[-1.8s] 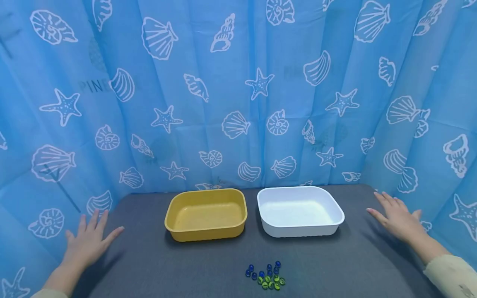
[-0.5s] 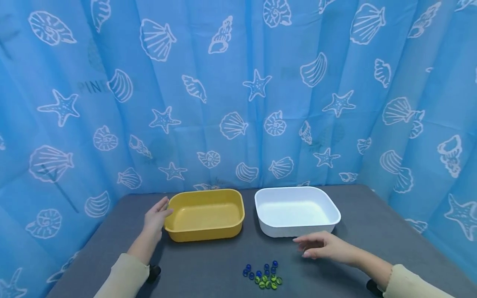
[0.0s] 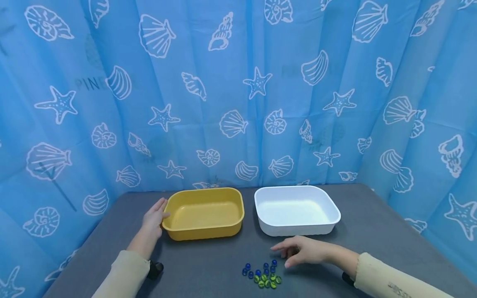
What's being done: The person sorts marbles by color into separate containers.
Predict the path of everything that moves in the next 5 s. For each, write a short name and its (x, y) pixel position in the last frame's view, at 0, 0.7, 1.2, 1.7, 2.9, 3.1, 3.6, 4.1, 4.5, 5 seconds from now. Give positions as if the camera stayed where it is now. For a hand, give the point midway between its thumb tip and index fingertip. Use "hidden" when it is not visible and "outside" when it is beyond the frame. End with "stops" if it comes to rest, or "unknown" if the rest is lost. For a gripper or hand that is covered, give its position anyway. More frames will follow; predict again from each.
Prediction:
blue glass marble: (274, 262) (274, 262) (274, 262) (271, 248) (234, 204) (228, 205) (214, 209) (211, 223) (211, 222) (208, 226)
right hand: (283, 256) (277, 262) (277, 262) (273, 251) (238, 207) (231, 205) (217, 210) (215, 223) (216, 220) (221, 206)

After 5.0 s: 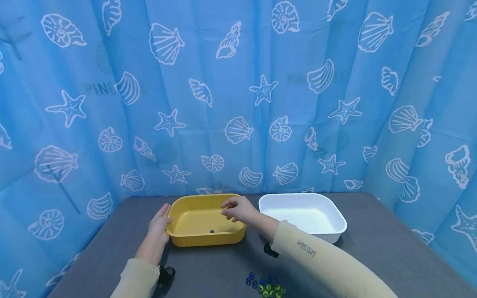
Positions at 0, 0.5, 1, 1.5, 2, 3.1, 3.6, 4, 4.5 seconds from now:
blue glass marble: (277, 277) (277, 277) (277, 277) (274, 274) (276, 275) (261, 251) (244, 227) (232, 214) (222, 211)
right hand: (226, 211) (254, 247) (278, 274) (275, 275) (279, 277) (265, 252) (246, 227) (235, 214) (226, 212)

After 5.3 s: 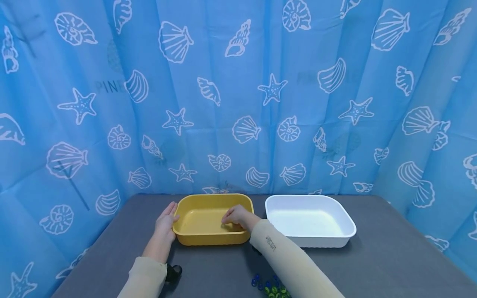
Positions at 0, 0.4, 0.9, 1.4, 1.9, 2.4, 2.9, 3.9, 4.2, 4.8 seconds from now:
right hand: (226, 222) (226, 223) (229, 209) (233, 205) (243, 216) (257, 243) (272, 263) (279, 276) stops

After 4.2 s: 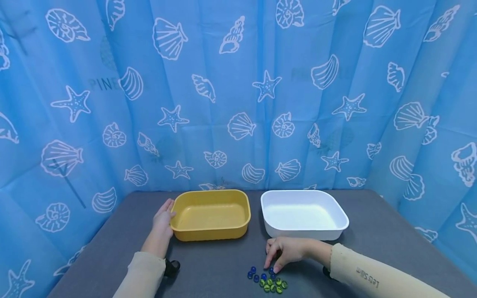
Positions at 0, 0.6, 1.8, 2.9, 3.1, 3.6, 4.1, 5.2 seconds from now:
blue glass marble: (271, 270) (270, 269) (261, 250) (238, 209) (233, 206) (225, 201) (216, 202) (216, 219)
right hand: (274, 269) (274, 268) (264, 250) (242, 210) (237, 206) (229, 201) (219, 203) (221, 215)

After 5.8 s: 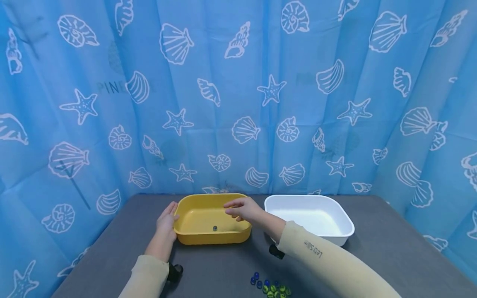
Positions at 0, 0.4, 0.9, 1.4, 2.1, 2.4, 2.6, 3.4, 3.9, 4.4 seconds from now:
blue glass marble: (277, 283) (277, 283) (277, 283) (277, 283) (275, 282) (274, 281) (274, 280) (268, 265) (259, 240) (242, 215)
right hand: (229, 210) (238, 232) (267, 259) (279, 279) (278, 281) (279, 281) (279, 280) (272, 265) (262, 241) (246, 216)

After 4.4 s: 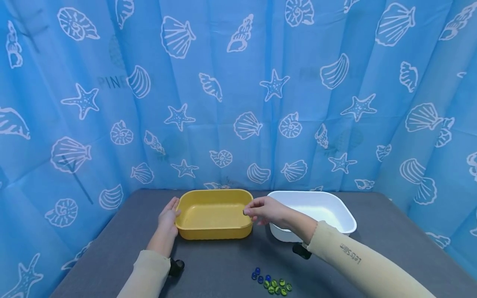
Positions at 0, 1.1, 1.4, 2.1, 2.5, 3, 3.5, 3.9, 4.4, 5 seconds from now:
blue glass marble: (244, 213) (222, 215) (223, 218) (197, 210) stops
right hand: (248, 212) (227, 214) (226, 217) (228, 206) (241, 226) (268, 266) (271, 274) (271, 277) (272, 278) (270, 273)

